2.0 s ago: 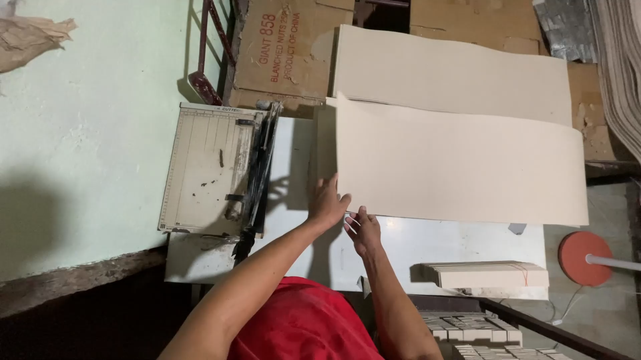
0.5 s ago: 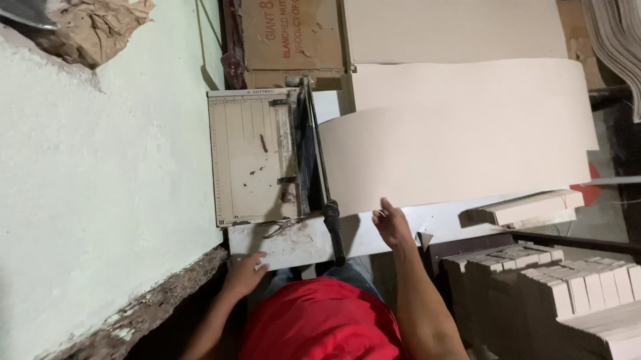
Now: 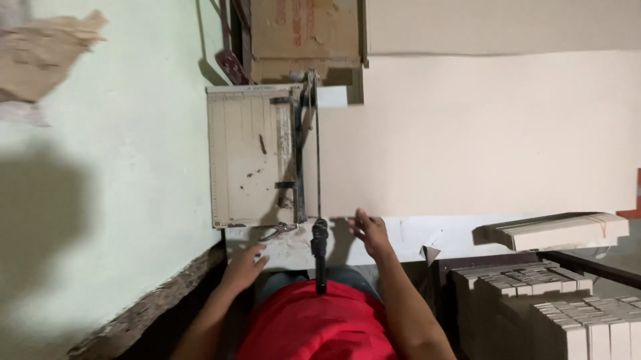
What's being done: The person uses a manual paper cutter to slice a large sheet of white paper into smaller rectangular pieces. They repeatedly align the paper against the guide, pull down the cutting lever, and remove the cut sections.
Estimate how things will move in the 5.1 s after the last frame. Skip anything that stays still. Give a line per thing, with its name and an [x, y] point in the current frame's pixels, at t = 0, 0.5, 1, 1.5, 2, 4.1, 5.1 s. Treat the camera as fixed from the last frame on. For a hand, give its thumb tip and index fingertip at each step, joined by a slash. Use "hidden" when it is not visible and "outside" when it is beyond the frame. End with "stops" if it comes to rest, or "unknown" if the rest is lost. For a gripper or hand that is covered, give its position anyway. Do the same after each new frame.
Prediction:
large off-white paper sheet: [466, 160] [452, 143] [441, 140] [441, 140] [441, 140] [441, 140] [442, 149]
black-handled paper cutter lever: [319, 190] [319, 190] [319, 190] [321, 172] [322, 186] stops
narrow paper strip: hidden hidden hidden [307, 143] [309, 149] [261, 150] hidden
narrow paper strip: hidden hidden hidden hidden hidden [315, 147] [251, 148]
left hand: [266, 256]/[263, 245] [308, 183]/[306, 158] [304, 188]/[304, 152] [296, 188]/[305, 148] [316, 197]/[316, 201] [316, 178]/[319, 182] [282, 189]/[282, 182]
right hand: [356, 209]/[354, 217] [357, 197]/[352, 204] [345, 191]/[351, 208] [312, 241]/[326, 222] [367, 199]/[376, 202] [329, 209]/[333, 210] [377, 209]/[380, 216]

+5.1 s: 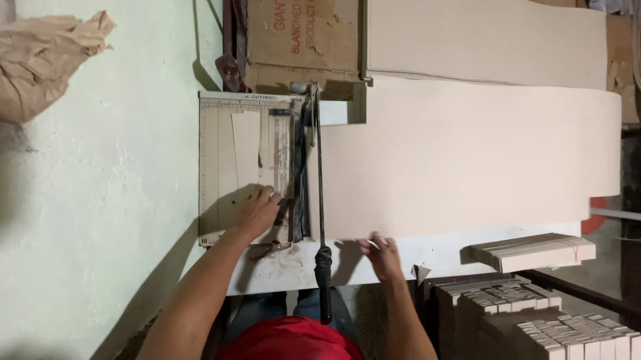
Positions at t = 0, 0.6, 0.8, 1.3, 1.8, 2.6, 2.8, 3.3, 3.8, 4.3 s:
large off-white paper sheet: [451, 178] [442, 170] [442, 170] [442, 170] [444, 185] [441, 169] [441, 169] [441, 169] [444, 182] [450, 192]
black-handled paper cutter lever: [322, 208] [323, 208] [316, 198] [321, 208] [321, 208] [319, 201] [316, 189] [322, 206] stops
narrow paper strip: hidden hidden hidden [308, 168] [247, 160] [248, 161] [248, 161] [248, 161] hidden hidden
narrow paper strip: hidden hidden hidden hidden hidden hidden [308, 163] [307, 167] [249, 161] [249, 161]
left hand: [278, 206]/[278, 198] [301, 214]/[303, 176] [298, 215]/[304, 174] [315, 212]/[307, 226] [274, 207]/[279, 196] [300, 218]/[305, 172] [301, 217]/[304, 172] [313, 222]/[300, 233] [284, 216]/[286, 202] [292, 205]/[292, 183]
right hand: [376, 230]/[378, 237] [310, 252]/[330, 232] [309, 270]/[321, 243] [342, 246]/[340, 239] [376, 231]/[377, 241] [302, 276]/[331, 243] [310, 270]/[325, 244] [353, 241]/[352, 245] [374, 232]/[375, 241] [389, 247]/[392, 258]

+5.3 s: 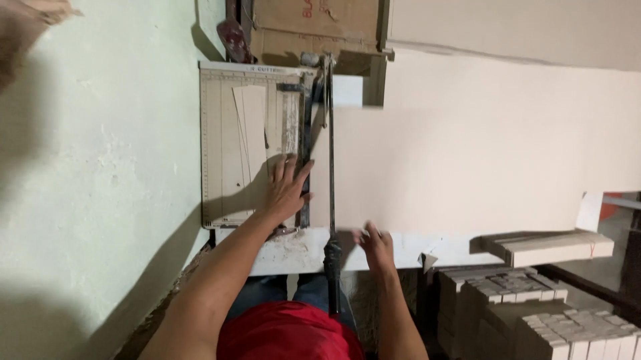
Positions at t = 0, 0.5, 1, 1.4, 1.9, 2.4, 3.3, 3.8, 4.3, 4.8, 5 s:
large off-white paper sheet: [449, 170] [444, 157] [453, 159] [453, 159] [462, 171] [445, 159] [451, 161] [461, 165] [439, 163] [445, 163] [445, 163]
black-handled paper cutter lever: [332, 193] [332, 193] [329, 185] [332, 197] [330, 194] [330, 194] [327, 170] [331, 193] [331, 193] [328, 181] [327, 175]
narrow paper strip: hidden hidden hidden [321, 146] [252, 145] [252, 142] [252, 142] [252, 142] hidden hidden hidden
narrow paper strip: hidden hidden hidden hidden hidden hidden [318, 147] [285, 156] [260, 144] stops
left hand: [311, 193]/[311, 161] [315, 198]/[315, 153] [311, 197]/[314, 154] [308, 192]/[328, 168] [272, 202]/[277, 196] [314, 201]/[314, 155] [310, 198]/[319, 153] [300, 218]/[297, 218] [316, 201]/[318, 160] stops
right hand: [369, 225]/[368, 233] [361, 205]/[355, 219] [314, 259]/[334, 234] [320, 258]/[338, 236] [403, 217]/[401, 226] [367, 210]/[363, 219] [320, 256]/[333, 229] [395, 213]/[398, 221] [367, 212]/[362, 219] [317, 259]/[333, 234] [321, 259]/[333, 234]

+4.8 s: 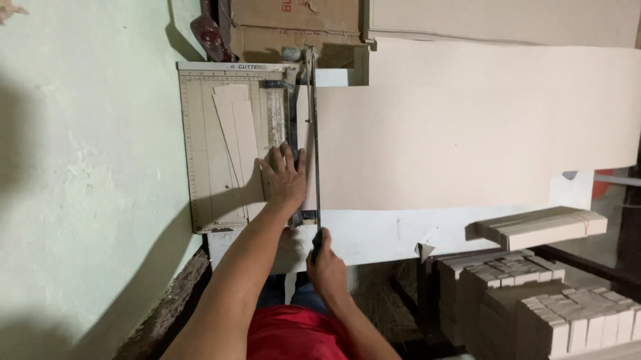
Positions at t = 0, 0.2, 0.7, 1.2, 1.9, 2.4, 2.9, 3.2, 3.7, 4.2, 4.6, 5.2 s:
large off-white paper sheet: [429, 147] [429, 147] [440, 147] [419, 147] [427, 146] [427, 146] [434, 149] [421, 162] [417, 148] [417, 148] [417, 148] [411, 161]
black-handled paper cutter lever: [317, 175] [315, 168] [321, 188] [321, 188] [316, 164] [315, 164] [321, 189] [321, 189] [321, 189] [316, 173] [321, 185] [320, 190]
narrow paper strip: hidden [305, 145] [279, 146] [237, 140] [237, 140] [237, 140] [237, 140] hidden hidden hidden hidden hidden
narrow paper strip: hidden hidden hidden hidden [304, 140] [304, 140] [268, 149] [241, 141] [241, 141] [241, 141] [241, 141] hidden
narrow paper strip: hidden hidden hidden hidden hidden hidden hidden hidden hidden [303, 142] [307, 145] [233, 154]
left hand: [299, 197]/[301, 150] [300, 196]/[302, 152] [281, 210]/[277, 213] [300, 188]/[300, 146] [302, 191]/[302, 145] [302, 191]/[303, 149] [282, 210]/[279, 212] [275, 194]/[279, 181] [301, 198]/[300, 151] [302, 200]/[301, 149] [308, 202]/[308, 189] [277, 194]/[276, 182]
right hand: [310, 254]/[324, 228] [314, 254]/[325, 228] [386, 199]/[392, 211] [362, 203]/[360, 207] [312, 252]/[325, 226] [312, 252]/[325, 226] [387, 203]/[394, 213] [378, 213]/[379, 222] [326, 234]/[340, 219] [311, 257]/[324, 228] [315, 266]/[339, 232] [375, 213]/[375, 217]

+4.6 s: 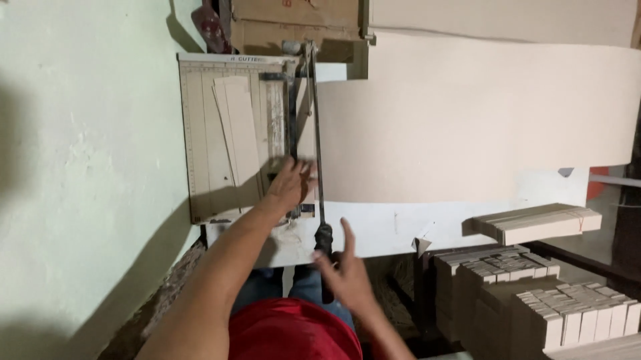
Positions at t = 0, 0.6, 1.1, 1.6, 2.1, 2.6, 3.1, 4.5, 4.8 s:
large off-white paper sheet: [421, 141] [409, 156] [407, 144] [407, 144] [414, 149] [393, 144] [403, 144] [564, 176] [480, 135]
black-handled paper cutter lever: [319, 180] [319, 185] [320, 182] [315, 174] [319, 182] [319, 182] [316, 157] [320, 181] [320, 181]
narrow paper strip: [306, 140] [233, 146] [225, 143] [225, 143] [225, 143] [225, 143] [225, 143] hidden hidden
narrow paper strip: hidden hidden hidden [302, 133] [248, 141] [243, 142] [243, 142] hidden hidden
narrow paper strip: hidden hidden hidden hidden hidden hidden [305, 141] [242, 132] [240, 125]
left hand: [307, 197]/[307, 184] [276, 188]/[276, 176] [300, 192]/[300, 147] [304, 191]/[304, 155] [273, 208]/[272, 205] [304, 194]/[300, 152] [302, 193]/[301, 148] [252, 144]/[227, 124] [251, 145]/[223, 121]
right hand: [313, 257]/[337, 225] [373, 209]/[373, 213] [318, 235]/[337, 211] [309, 255]/[332, 225] [386, 201]/[384, 211] [352, 201]/[351, 207] [311, 249]/[323, 222] outside [566, 89]/[571, 90]

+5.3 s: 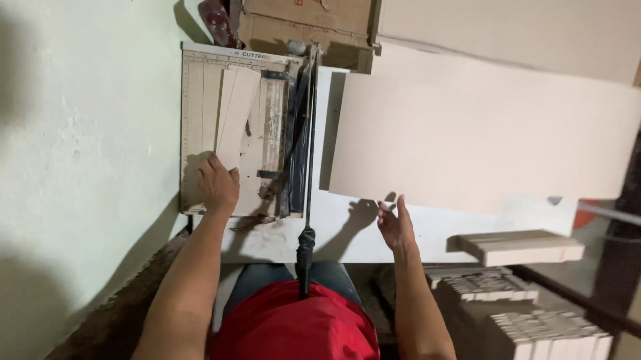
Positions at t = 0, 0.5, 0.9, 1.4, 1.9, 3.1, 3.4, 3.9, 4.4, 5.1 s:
large off-white paper sheet: [426, 140] [390, 179] [384, 153] [388, 150] [388, 150] [380, 149] [383, 146] [383, 146] [387, 143] [375, 153]
black-handled paper cutter lever: [309, 180] [309, 180] [309, 180] [309, 180] [310, 156] [311, 183] [309, 171] [311, 181] stops
narrow paper strip: hidden hidden hidden hidden hidden hidden hidden [302, 137] [240, 121] [238, 126]
left hand: [236, 170]/[211, 157] [241, 182]/[219, 155] [289, 185]/[292, 148] [297, 185]/[296, 141] [297, 184]/[298, 140] [295, 191]/[297, 145] [293, 191]/[299, 143] [288, 195]/[299, 167] [245, 183]/[244, 185] [293, 184]/[297, 147]
right hand: [400, 195]/[396, 204] [356, 226]/[360, 231] [350, 204]/[350, 206] [330, 216]/[331, 219] [296, 247]/[315, 222] [337, 199]/[331, 210] [281, 253]/[317, 218] [292, 251]/[315, 224] [312, 192]/[311, 182] [342, 203]/[340, 209]

